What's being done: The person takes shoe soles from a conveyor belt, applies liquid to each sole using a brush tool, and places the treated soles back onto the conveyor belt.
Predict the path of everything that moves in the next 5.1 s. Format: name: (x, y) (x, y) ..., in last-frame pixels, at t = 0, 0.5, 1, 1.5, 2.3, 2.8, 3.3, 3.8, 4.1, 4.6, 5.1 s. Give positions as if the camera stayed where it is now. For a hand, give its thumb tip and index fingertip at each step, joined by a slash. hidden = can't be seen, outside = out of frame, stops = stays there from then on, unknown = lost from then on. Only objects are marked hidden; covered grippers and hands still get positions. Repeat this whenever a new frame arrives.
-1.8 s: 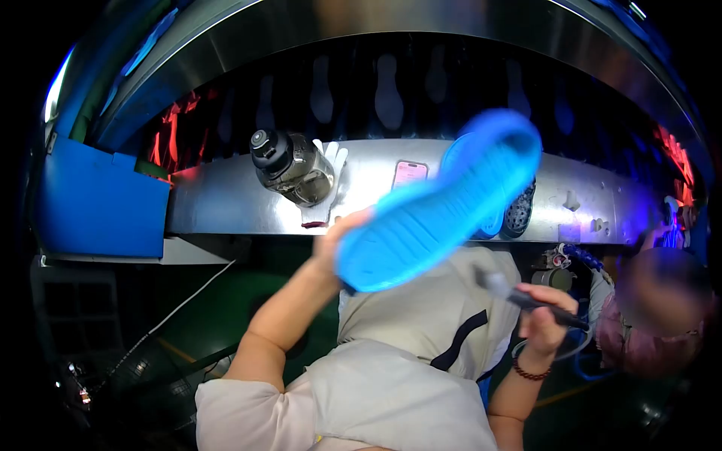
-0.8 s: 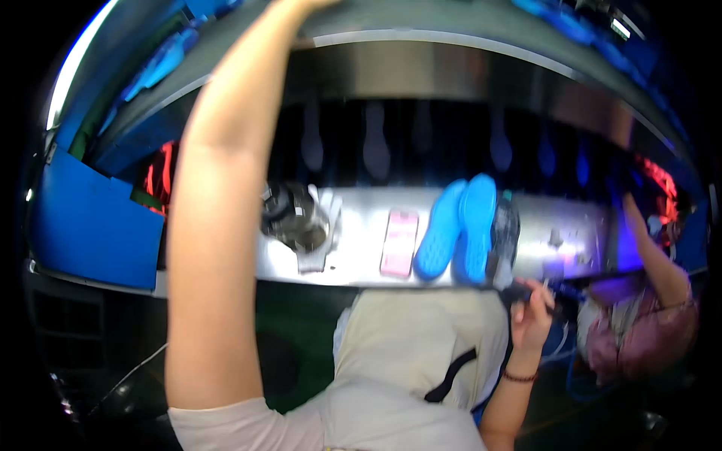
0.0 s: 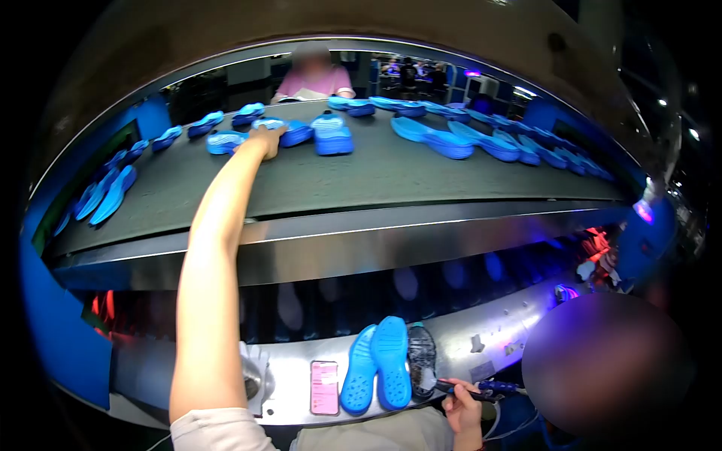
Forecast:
black-handled brush with hose: (453, 388) (465, 387) (444, 406) (378, 400) (407, 430) (400, 436) (399, 443) outside outside outside (394, 425)
blue shoe sole: hidden (327, 160) (295, 406) (365, 418) (382, 430) (356, 407) (315, 384) (366, 377) (383, 424) (356, 431) (342, 413)
left hand: (267, 150)/(282, 125) (326, 165)/(314, 165) (264, 403)/(320, 392) (326, 402)/(372, 398) (343, 401)/(391, 402) (308, 388)/(374, 387) (261, 378)/(330, 364) (317, 396)/(357, 388) (347, 409)/(373, 417) (329, 415)/(351, 419) (296, 383)/(353, 383)
right hand: (459, 386)/(452, 381) (459, 384)/(452, 373) (443, 410)/(439, 396) (372, 400)/(371, 392) (410, 432)/(403, 423) (400, 442)/(396, 430) (398, 448)/(394, 440) outside/(382, 447) outside outside (385, 432)/(381, 422)

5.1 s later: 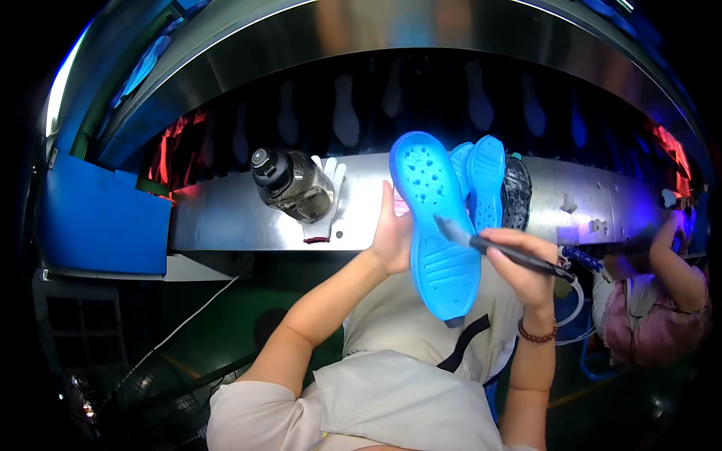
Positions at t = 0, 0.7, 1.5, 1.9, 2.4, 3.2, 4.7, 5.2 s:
black-handled brush with hose: (502, 249) (483, 286) (489, 279) (490, 285) (459, 333) (525, 309) (543, 244) (550, 245)
blue shoe sole: (435, 225) (415, 203) (444, 162) (451, 151) (468, 168) (449, 246) (157, 45) (157, 45)
left hand: (383, 177)/(455, 187) (352, 165)/(436, 156) (393, 182)/(444, 172) (388, 160)/(445, 157) (408, 153)/(461, 164) (447, 212)/(450, 233) outside outside
right hand: (488, 257)/(488, 241) (475, 293)/(474, 278) (480, 297)/(480, 278) (476, 293)/(474, 275) (449, 328)/(447, 312) (512, 301)/(500, 295) (551, 243)/(545, 225) (554, 248)/(553, 239)

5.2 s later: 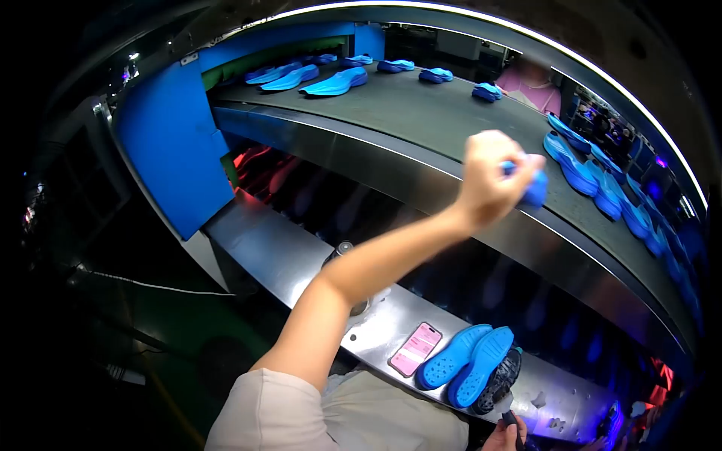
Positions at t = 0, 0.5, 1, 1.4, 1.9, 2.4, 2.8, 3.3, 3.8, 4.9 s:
black-handled brush with hose: (510, 422) (485, 397) (465, 378) (503, 390) (490, 404) (480, 419) (478, 409) (471, 434) (480, 426) (471, 422)
blue shoe sole: (526, 183) (437, 364) (445, 379) (447, 387) (450, 376) (445, 332) (480, 326) (465, 402) (446, 391) (428, 353)
left hand: (535, 177)/(518, 168) (428, 349)/(456, 360) (432, 348)/(463, 368) (437, 351)/(472, 381) (436, 338)/(475, 360) (412, 305)/(473, 328) (436, 331)/(481, 346) (460, 376)/(462, 394) (440, 355)/(443, 373) (409, 305)/(460, 327)
right hand: (512, 425)/(514, 418) (491, 409)/(496, 395) (462, 376)/(467, 368) (486, 393)/(491, 382) (479, 414)/(482, 403) (461, 430)/(468, 419) (466, 419)/(470, 407) (457, 444)/(460, 433) (467, 438)/(470, 428) (446, 432)/(453, 420)

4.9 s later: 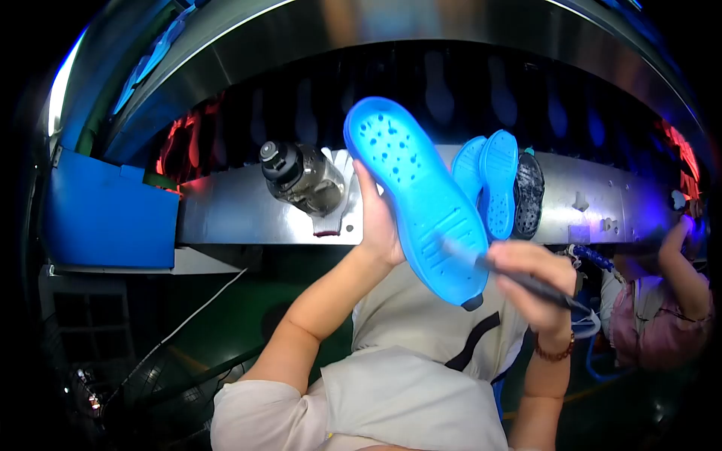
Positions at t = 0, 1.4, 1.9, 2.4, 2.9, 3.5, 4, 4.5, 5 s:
black-handled brush with hose: (513, 274) (485, 286) (512, 298) (535, 285) (558, 194) (566, 241) (566, 251) (569, 249) (519, 194)
blue shoe sole: (417, 203) (470, 134) (495, 228) (468, 242) (461, 229) hidden hidden hidden hidden
blue shoe sole: (467, 171) (467, 171) (467, 171) (467, 171) (467, 171) (467, 171) (457, 192) (374, 177) (460, 233)
left hand: (352, 161)/(432, 151) (401, 133)/(463, 135) (464, 173)/(490, 198) (459, 190)/(465, 219) (424, 200)/(454, 210) (380, 163)/(398, 176) (451, 224)/(445, 224) (312, 205)/(387, 179) (408, 195)/(485, 206)
right hand: (487, 299)/(486, 281) (480, 299)/(477, 284) (495, 314)/(487, 303) (531, 303)/(517, 292) (549, 203)/(543, 188) (578, 243)/(568, 224) (578, 254)/(568, 239) (572, 257)/(573, 235) (516, 196)/(512, 182)

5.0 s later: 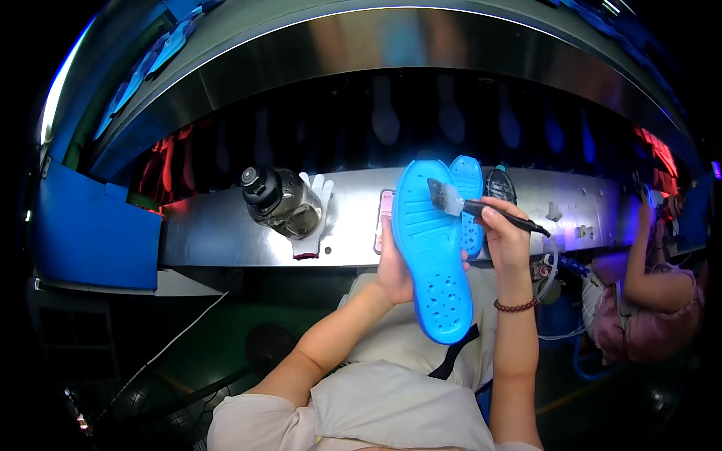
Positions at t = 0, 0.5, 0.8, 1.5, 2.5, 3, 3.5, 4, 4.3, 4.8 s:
black-handled brush with hose: (487, 211) (463, 293) (474, 284) (475, 302) (485, 300) (492, 311) (505, 291) (499, 265) (467, 266) (485, 308)
blue shoe sole: (432, 250) (402, 233) (440, 254) (390, 191) (484, 204) (461, 251) (442, 216) (422, 195) (433, 243) (409, 228)
left hand: (382, 217)/(456, 224) (354, 205)/(420, 207) (383, 213)/(454, 218) (322, 183)/(417, 167) (448, 187)/(472, 200) (452, 221)/(460, 237) (423, 170)/(432, 196) (374, 162)/(436, 176) (393, 199)/(454, 210) (357, 190)/(431, 185)
right hand: (484, 212)/(480, 200) (458, 295)/(453, 281) (460, 289)/(453, 272) (472, 308)/(471, 293) (473, 296)/(467, 283) (486, 313)/(480, 305) (501, 294)/(500, 280) (495, 280)/(497, 259) (462, 275)/(464, 259) (460, 309)/(458, 296)

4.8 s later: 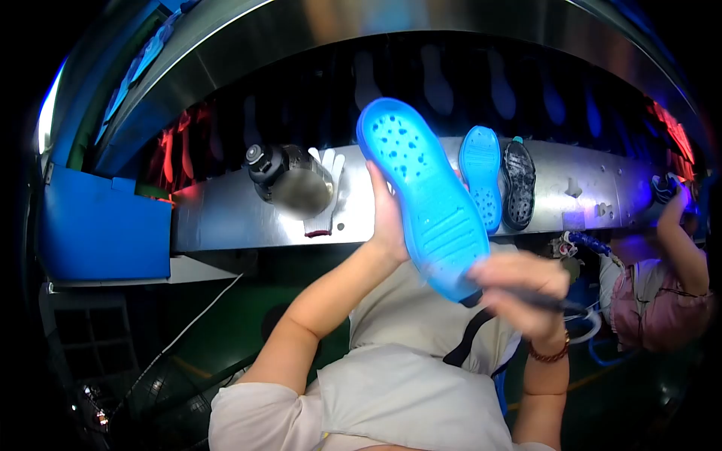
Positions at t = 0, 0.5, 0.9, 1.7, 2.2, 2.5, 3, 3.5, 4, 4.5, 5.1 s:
black-handled brush with hose: (508, 290) (508, 283) (495, 274) (505, 270) (527, 272) (519, 231) (547, 231) (530, 217) (552, 220) (560, 215) (587, 219)
blue shoe sole: (424, 201) (425, 140) (456, 134) (490, 186) (463, 237) (470, 209) (299, 73) (153, 40) stops
left hand: (366, 161)/(447, 154) (351, 95)/(449, 96) (403, 147)/(463, 142) (435, 150)/(475, 166) (453, 199)/(457, 222) (431, 177)/(458, 195) (186, 135)/(233, 99) outside (238, 12)/(231, 15) outside (529, 39)/(526, 18)
right hand: (480, 290)/(478, 276) (502, 288)/(502, 268) (495, 273)/(495, 252) (486, 293)/(484, 278) (518, 281)/(512, 267) (523, 237)/(517, 217) (556, 237)/(547, 214) (539, 214)/(530, 200) (553, 219)/(552, 204) (560, 213)/(559, 198) (587, 217)/(587, 205)

